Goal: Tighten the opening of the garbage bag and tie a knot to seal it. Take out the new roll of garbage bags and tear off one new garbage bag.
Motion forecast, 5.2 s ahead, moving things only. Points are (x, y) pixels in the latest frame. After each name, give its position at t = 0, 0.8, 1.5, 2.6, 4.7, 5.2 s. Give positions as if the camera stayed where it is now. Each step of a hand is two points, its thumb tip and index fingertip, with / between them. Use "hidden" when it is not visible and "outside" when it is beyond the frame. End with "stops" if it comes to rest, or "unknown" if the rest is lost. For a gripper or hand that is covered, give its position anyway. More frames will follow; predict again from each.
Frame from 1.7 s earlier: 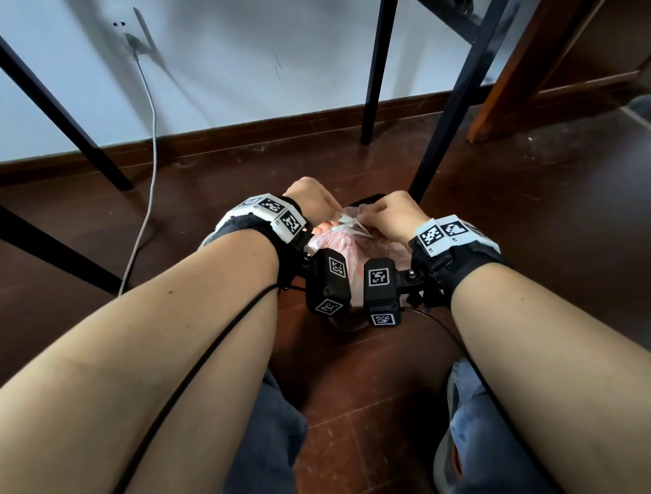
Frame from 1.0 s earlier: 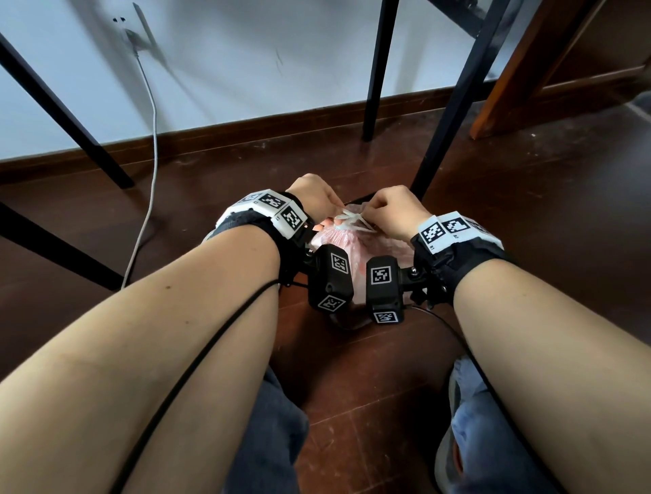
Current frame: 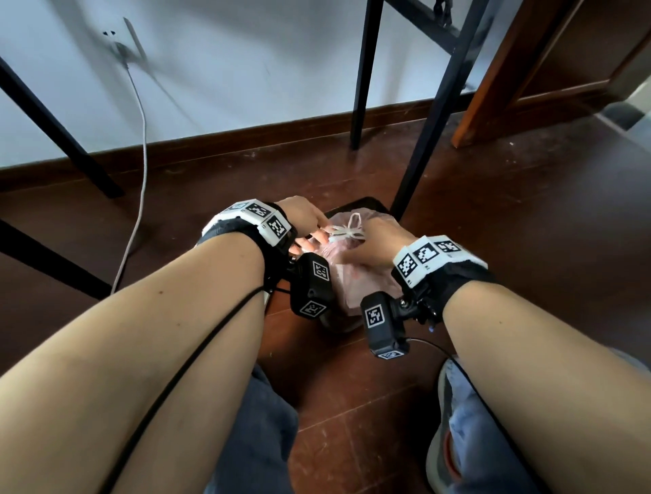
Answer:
filled pink garbage bag with white drawstring: (354, 267) (362, 232) (471, 156) (490, 178) (464, 179) (464, 179)
roll of pink garbage bags: hidden (489, 338) (489, 338) (489, 338) hidden (481, 273)
left hand: (308, 232)/(333, 236) (325, 218)/(323, 218) (433, 154)/(433, 162) (486, 171)/(483, 177) (479, 271)/(471, 277) (484, 218)/(471, 242)
right hand: (325, 251)/(344, 245) (395, 159)/(393, 169) outside/(624, 3) (557, 112)/(547, 116) unknown

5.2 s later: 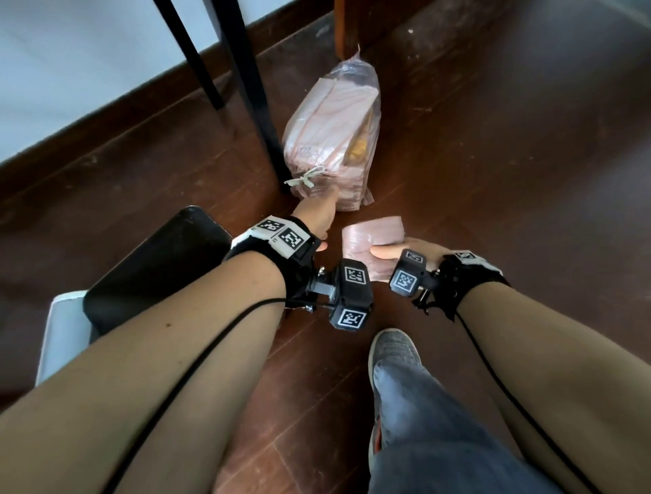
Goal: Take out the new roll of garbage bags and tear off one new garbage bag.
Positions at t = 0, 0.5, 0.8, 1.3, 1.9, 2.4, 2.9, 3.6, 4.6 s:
roll of pink garbage bags: (372, 244) (247, 202) (91, 257) (4, 326) (44, 291) (59, 294) (11, 319) (41, 317) (34, 317)
single empty pink garbage bag: hidden hidden hidden hidden hidden (62, 308) (52, 384) (53, 381) (48, 376)
left hand: (341, 185)/(342, 217) (169, 158)/(248, 212) outside/(101, 265) outside/(13, 310) (44, 343)/(53, 311) outside (68, 387)/(76, 318) (72, 337)/(59, 346) (48, 331)/(70, 312)
right hand: (368, 257)/(361, 252) (232, 222)/(256, 192) (49, 279)/(127, 216) (50, 252)/(50, 274) (53, 308)/(98, 251) (60, 307)/(94, 262) outside/(60, 286) outside/(99, 277) (48, 317)/(51, 308)

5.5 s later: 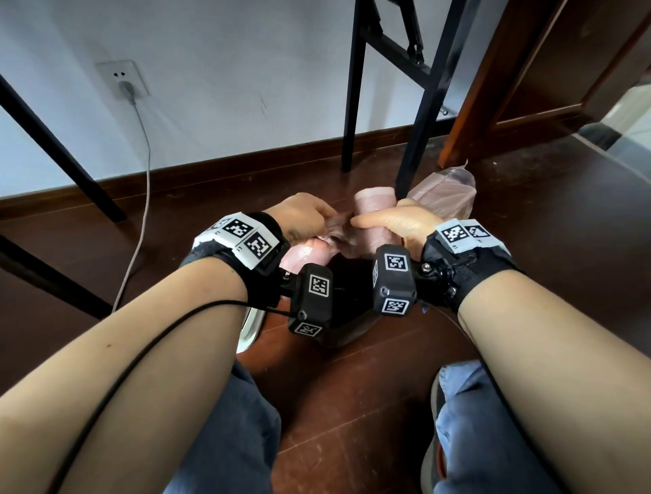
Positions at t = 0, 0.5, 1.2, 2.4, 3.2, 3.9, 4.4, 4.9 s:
roll of pink garbage bags: (376, 219) (380, 224) (364, 224) (368, 221) (365, 220) (356, 228) (363, 224) (369, 222)
single empty pink garbage bag: (310, 253) (318, 246) (326, 260) (329, 256) (325, 257) (322, 255) (332, 255) (326, 247)
left hand: (324, 241)/(345, 229) (309, 222)/(325, 207) (327, 246)/(341, 243) (339, 246)/(341, 243) (342, 244)/(349, 208) (333, 252)/(336, 244) (342, 244)/(350, 239) (327, 241)/(340, 234)
right hand: (345, 224)/(369, 221) (358, 228)/(371, 218) (360, 226)/(357, 228) (341, 235)/(371, 221) (355, 235)/(360, 227) (360, 233)/(360, 236) (339, 220)/(360, 230) (349, 227)/(373, 225)

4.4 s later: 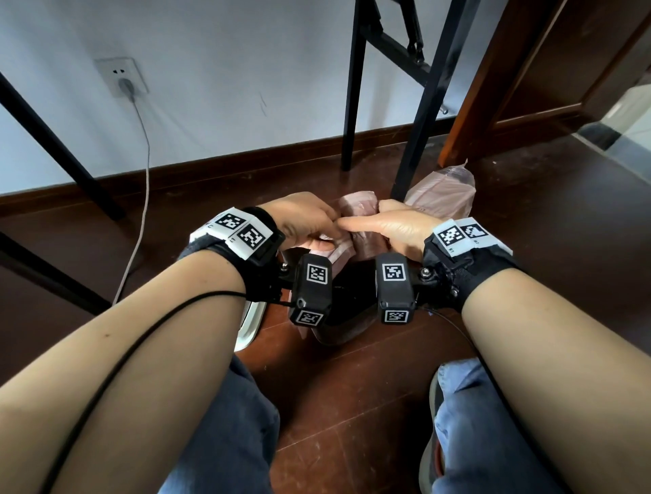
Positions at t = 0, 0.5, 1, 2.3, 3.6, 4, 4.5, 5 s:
roll of pink garbage bags: (362, 222) (368, 220) (368, 217) (357, 215) (368, 220) (384, 219) (460, 238) (505, 276)
single empty pink garbage bag: (332, 253) (325, 245) (329, 251) (329, 258) (334, 261) (340, 260) (390, 277) (465, 304)
left hand: (341, 242)/(349, 237) (327, 239)/(339, 232) (331, 232)/(336, 192) (334, 240)/(336, 234) (337, 241)/(352, 228) (339, 240)/(356, 232) (393, 265)/(408, 252) (468, 291)/(480, 286)
right hand: (339, 218)/(360, 228) (349, 224)/(372, 223) (358, 221)/(371, 219) (355, 209)/(353, 217) (353, 227)/(371, 227) (368, 211)/(384, 225) (436, 220)/(445, 235) (498, 260)/(493, 283)

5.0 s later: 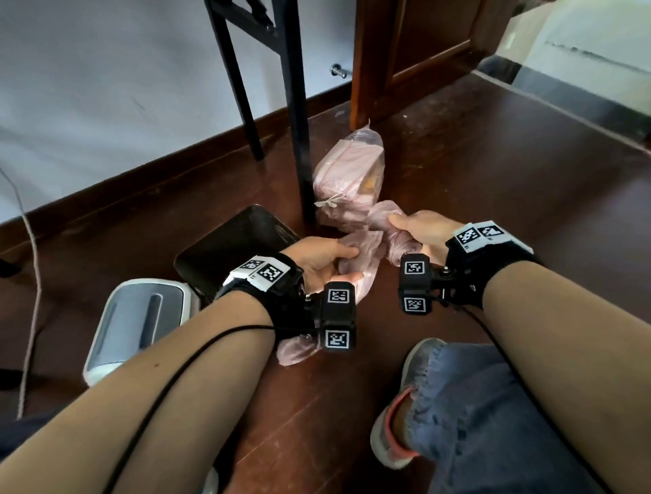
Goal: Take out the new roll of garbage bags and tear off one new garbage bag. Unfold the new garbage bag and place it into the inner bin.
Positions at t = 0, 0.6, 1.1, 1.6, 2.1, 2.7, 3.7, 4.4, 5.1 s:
roll of pink garbage bags: (395, 229) (391, 273) (393, 277) (395, 279) (397, 279) (381, 307) hidden hidden hidden
single empty pink garbage bag: (356, 270) (355, 279) (358, 280) (359, 279) (360, 277) (278, 270) (202, 266) (214, 258) (210, 237)
left hand: (357, 256)/(365, 248) (360, 253)/(356, 259) (360, 261)/(360, 261) (362, 257)/(359, 254) (359, 256)/(360, 256) (265, 242)/(269, 243) (167, 222)/(166, 212) (195, 221)/(202, 203) (156, 197)/(163, 198)
right hand: (385, 216)/(391, 238) (391, 272)/(393, 279) (390, 280)/(406, 282) (388, 281)/(409, 285) (384, 268)/(398, 258) (287, 239)/(292, 238) (182, 238)/(191, 223) (190, 196)/(191, 196) (231, 176)/(218, 186)

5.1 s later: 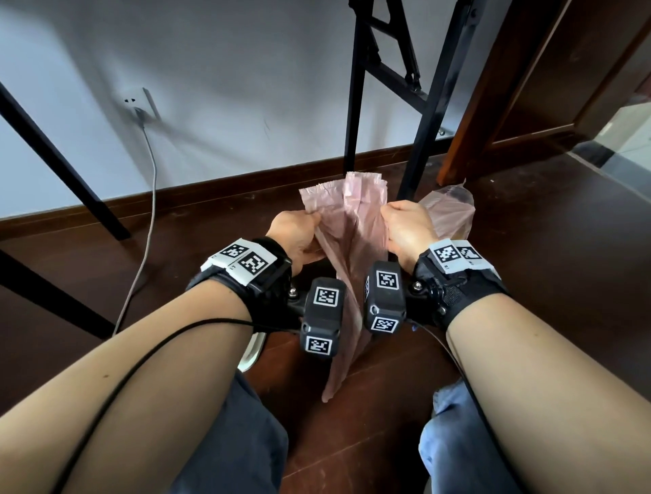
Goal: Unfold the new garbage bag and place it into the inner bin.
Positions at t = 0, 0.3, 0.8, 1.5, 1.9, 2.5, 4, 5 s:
single empty pink garbage bag: (352, 260) (353, 258) (352, 261) (356, 271) (350, 275) (351, 282) (343, 264) (350, 277)
left hand: (319, 215)/(329, 218) (344, 206)/(336, 221) (323, 225)/(338, 229) (346, 231)/(344, 243) (335, 221)/(325, 234) (311, 271)/(328, 262) (300, 246)/(316, 233) (320, 235)/(327, 227)
right hand: (381, 212)/(375, 219) (394, 201)/(383, 205) (351, 218)/(357, 235) (360, 230)/(359, 218) (371, 216)/(372, 205) (383, 223)/(378, 215) (380, 222)/(373, 231) (362, 227)/(378, 241)

